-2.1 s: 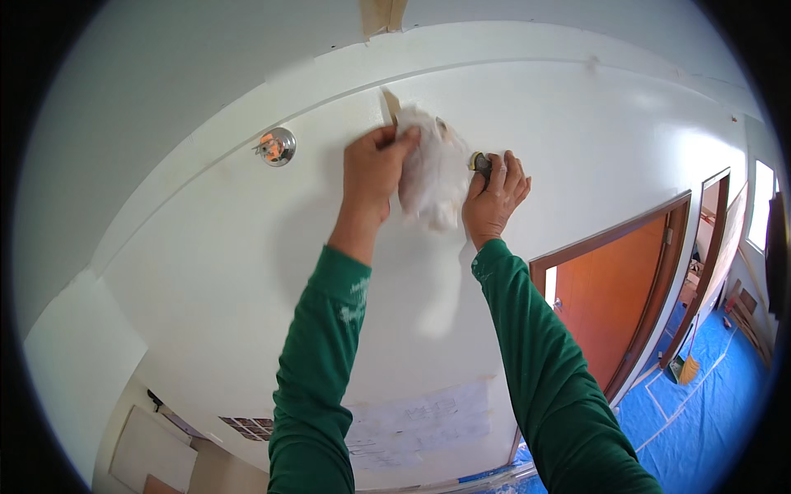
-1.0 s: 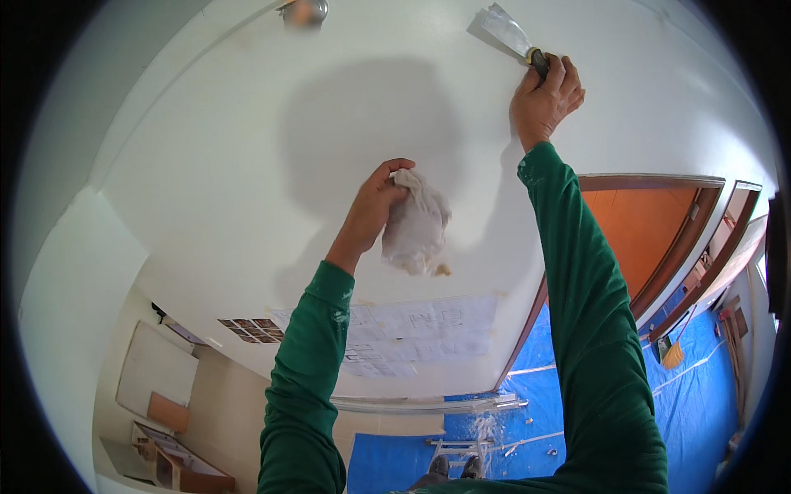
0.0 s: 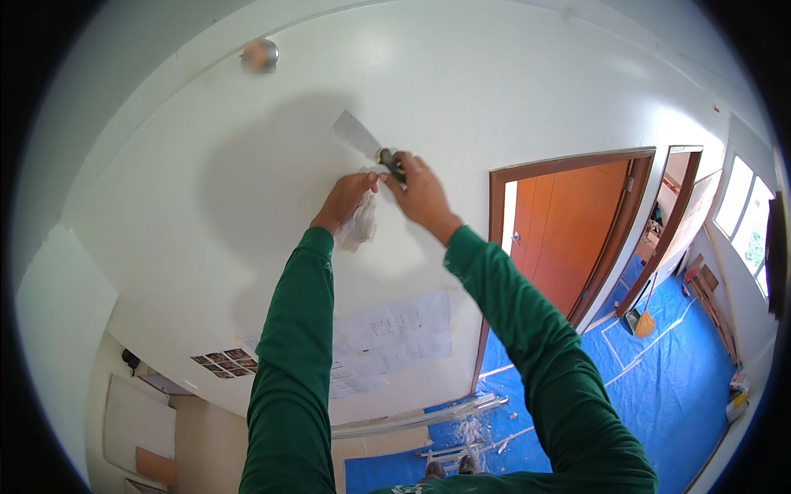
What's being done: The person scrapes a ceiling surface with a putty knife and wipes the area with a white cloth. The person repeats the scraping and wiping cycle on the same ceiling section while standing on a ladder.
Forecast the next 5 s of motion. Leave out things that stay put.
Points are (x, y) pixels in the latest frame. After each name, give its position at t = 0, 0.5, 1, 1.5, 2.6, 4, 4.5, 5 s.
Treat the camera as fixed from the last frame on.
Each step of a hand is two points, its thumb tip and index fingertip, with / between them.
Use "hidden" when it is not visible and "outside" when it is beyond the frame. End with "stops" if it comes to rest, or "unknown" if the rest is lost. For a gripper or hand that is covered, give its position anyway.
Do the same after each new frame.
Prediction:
putty knife with black and yellow handle: (379, 154) (344, 185) (344, 188) (352, 186) (346, 185) (349, 186) stops
yellow and black utility knife: hidden hidden hidden hidden hidden (378, 7) outside outside
right hand: (387, 175)/(397, 157) (417, 251)/(425, 225) outside (524, 451)/(527, 453) (512, 493)/(513, 493) (369, 17)/(367, 23) (360, 3)/outside outside/(358, 1)

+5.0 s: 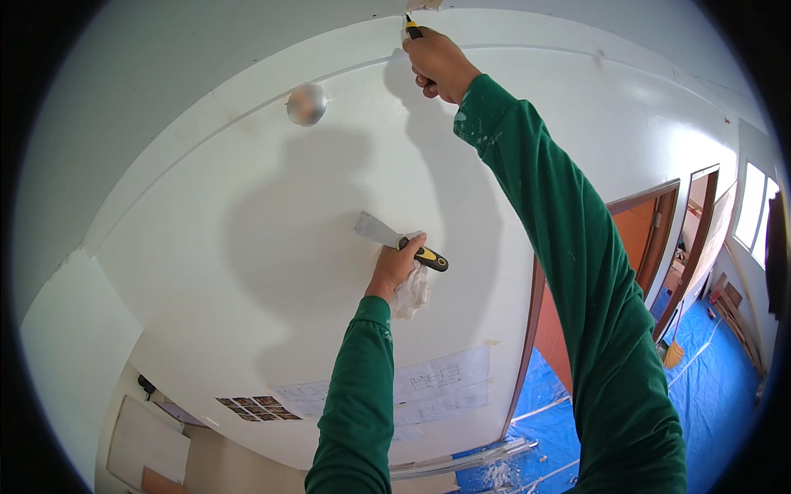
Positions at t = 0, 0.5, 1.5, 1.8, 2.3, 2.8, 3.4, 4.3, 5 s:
yellow and black utility knife: (414, 35) (416, 31) (429, 15) (431, 19) (417, 26) (419, 19) (436, 0) (470, 36) (450, 27)
right hand: (408, 45)/(405, 46) (409, 42)/(408, 45) (430, 34)/(423, 29) (427, 39)/(424, 27) (413, 40)/(410, 41) (418, 35)/(416, 40) (435, 9)/(432, 19) (469, 51)/(462, 45) (448, 37)/(446, 41)

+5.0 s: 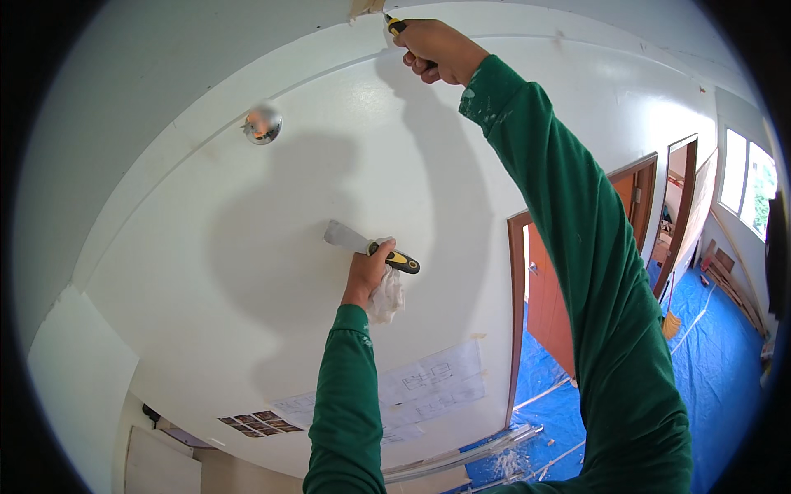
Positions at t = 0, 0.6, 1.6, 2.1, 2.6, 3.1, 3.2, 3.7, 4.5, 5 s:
white cloth: (387, 294) (387, 293) (389, 293) (389, 293) (391, 293) (391, 293) (391, 293) (384, 294) (338, 276) (364, 295)
putty knife with black and yellow handle: (372, 248) (372, 249) (372, 248) (372, 247) (376, 246) (375, 246) (376, 246) (369, 246) (339, 234) (349, 247)
yellow and black utility knife: (397, 27) (395, 23) (409, 5) outside (459, 11) (474, 9) (507, 52) (546, 445) outside hidden
left hand: (392, 240)/(391, 246) (392, 241)/(389, 247) (393, 240)/(389, 248) (393, 239)/(391, 249) (394, 240)/(394, 248) (393, 239)/(394, 246) (394, 239)/(394, 248) (385, 242)/(387, 251) (345, 218)/(346, 226) (362, 248)/(367, 242)
right hand: (396, 38)/(395, 42) (396, 34)/(399, 43) (415, 18)/(411, 24) (437, 4)/(427, 2) outside/(436, 4) outside/(458, 1) (501, 44)/(498, 36) (551, 445)/(546, 454) outside outside

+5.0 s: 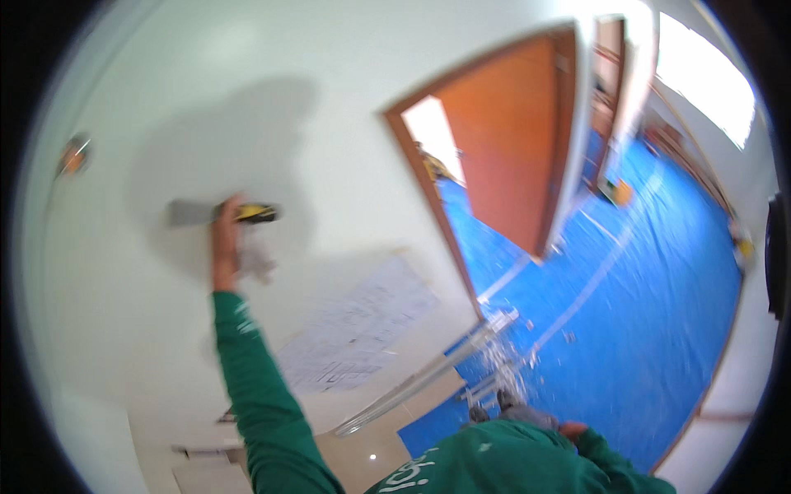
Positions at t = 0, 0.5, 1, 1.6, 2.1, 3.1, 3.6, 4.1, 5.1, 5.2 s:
white cloth: (255, 256) (270, 244) (279, 246) (269, 241) stops
putty knife with black and yellow handle: (220, 212) (238, 203) (234, 205) hidden hidden hidden hidden hidden hidden hidden
left hand: (232, 207)/(239, 197) (254, 187)/(261, 194) (253, 185)/(263, 185) (246, 178)/(245, 221) (245, 178)/(244, 222) (249, 182)/(250, 224) (247, 177)/(246, 223) (246, 176)/(244, 222) unknown
right hand: (552, 445)/(555, 441) (513, 325)/(511, 304) (257, 224)/(220, 181) unknown

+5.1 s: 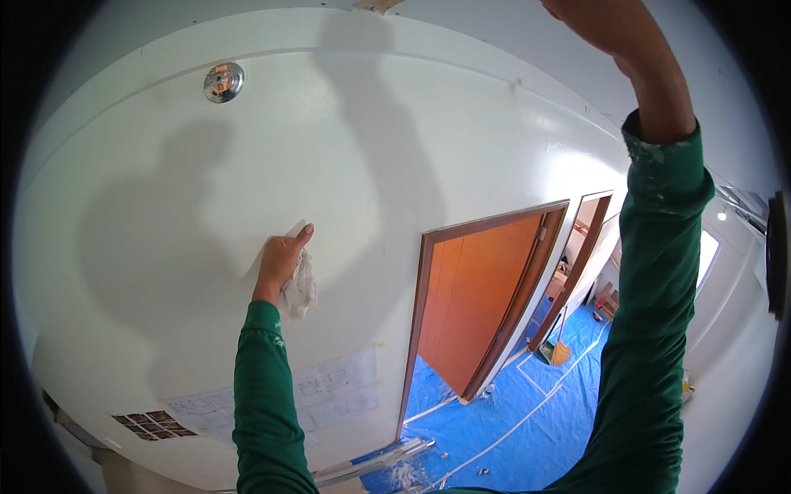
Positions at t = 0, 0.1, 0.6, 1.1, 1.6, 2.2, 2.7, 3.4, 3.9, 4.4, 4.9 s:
right hand: outside outside outside outside outside outside outside outside outside (565, 19)/(563, 18) (527, 5)/(522, 0)

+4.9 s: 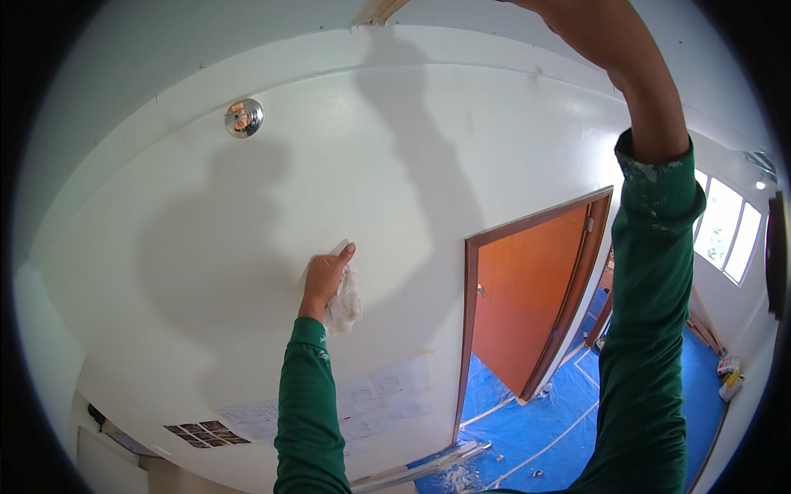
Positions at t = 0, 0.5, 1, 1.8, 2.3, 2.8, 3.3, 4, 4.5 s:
right hand: outside outside outside outside outside outside outside outside (489, 140)/(486, 119)

